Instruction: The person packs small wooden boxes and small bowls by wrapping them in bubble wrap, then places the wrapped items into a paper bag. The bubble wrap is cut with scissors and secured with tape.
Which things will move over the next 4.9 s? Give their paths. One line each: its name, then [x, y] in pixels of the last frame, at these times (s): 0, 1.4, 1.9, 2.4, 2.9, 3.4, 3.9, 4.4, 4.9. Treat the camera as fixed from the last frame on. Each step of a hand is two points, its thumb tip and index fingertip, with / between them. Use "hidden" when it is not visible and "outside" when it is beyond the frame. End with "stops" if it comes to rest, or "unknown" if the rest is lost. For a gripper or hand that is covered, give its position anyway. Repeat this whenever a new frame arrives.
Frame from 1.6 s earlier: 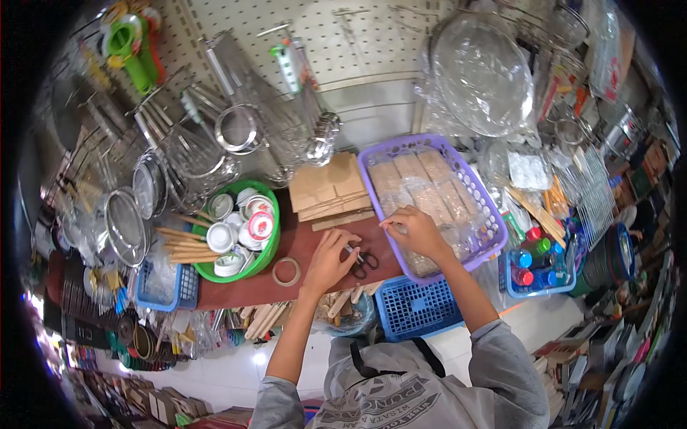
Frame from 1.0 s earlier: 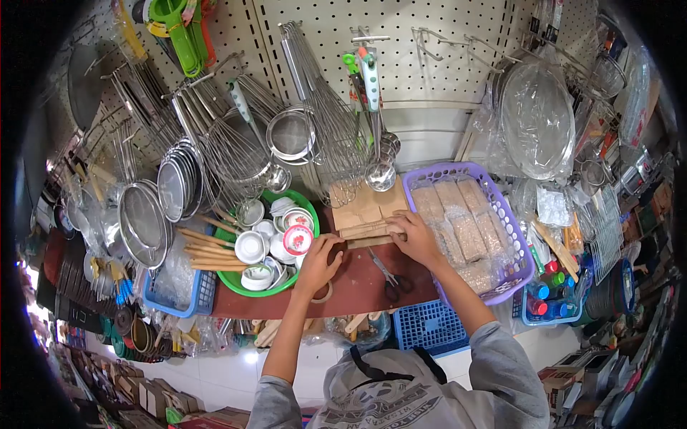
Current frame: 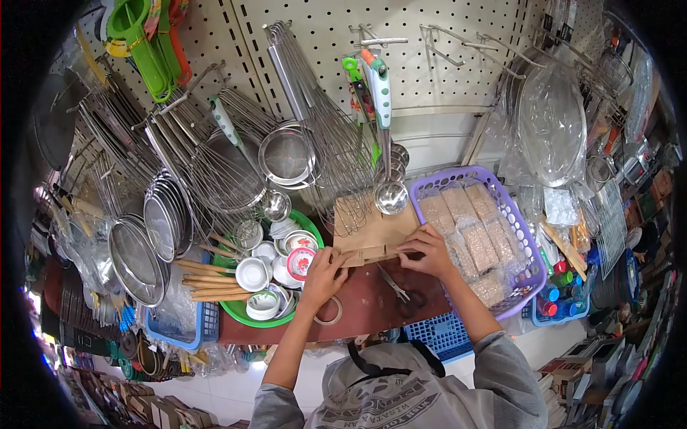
brown cardboard box: [374, 235] [358, 290] [360, 296] [353, 306] [350, 295] [359, 299] [382, 294] [396, 310] [394, 321]
left hand: [346, 270]/[350, 251] [368, 310]/[317, 270] [350, 320]/[323, 280] [342, 327]/[317, 282] [339, 317]/[308, 293] [347, 322]/[318, 292] [362, 318]/[355, 286] [365, 310]/[342, 288] [377, 337]/[353, 300]
right hand: [405, 251]/[404, 247] [405, 268]/[398, 256] [407, 267]/[380, 256] [397, 291]/[368, 269] [394, 277]/[368, 272] [397, 287]/[378, 268] [409, 281]/[397, 261] [406, 303]/[408, 278] [405, 319]/[405, 279]

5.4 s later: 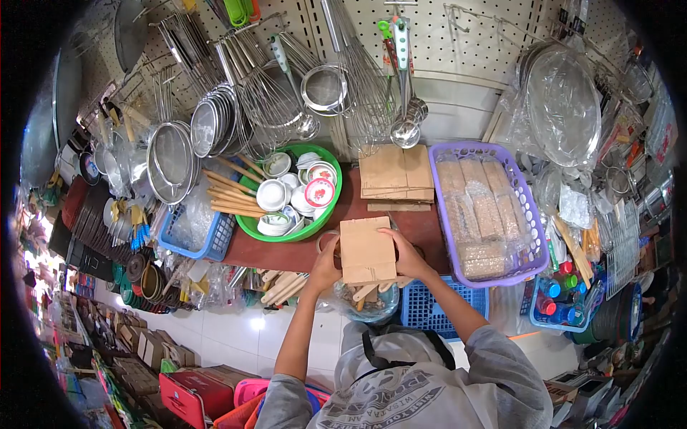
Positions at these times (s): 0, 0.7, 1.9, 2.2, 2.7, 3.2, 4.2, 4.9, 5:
brown cardboard box: [367, 250] [373, 235] [372, 229] stops
roll of clear tape: [330, 243] [330, 243] [327, 254] [332, 270] [302, 255] [283, 234] [276, 218] stops
left hand: [353, 269]/[342, 234] [361, 250]/[350, 219] [321, 274]/[321, 263] [324, 284]/[324, 276] [305, 258]/[292, 237] [264, 226]/[273, 227] [254, 212]/[268, 202] stops
right hand: [379, 265]/[381, 230] [393, 239]/[389, 214] [340, 279]/[327, 263] [330, 283]/[330, 274] [315, 257]/[322, 268] [286, 237]/[283, 247] [277, 223]/[273, 225] [270, 228]/[272, 231] [270, 228]/[272, 232]

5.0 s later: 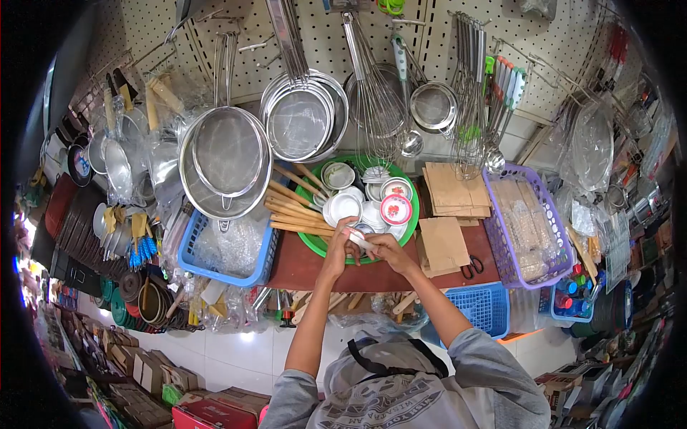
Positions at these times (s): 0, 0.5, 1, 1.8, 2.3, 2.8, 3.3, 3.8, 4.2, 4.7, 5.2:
left hand: [345, 226]/[356, 220] [367, 236]/[353, 216] [366, 236]/[353, 223] [355, 231]/[353, 217] [352, 230]/[352, 215] [352, 232]/[353, 215] [353, 233]/[353, 216] [355, 234]/[349, 214] [350, 230]/[350, 215] stops

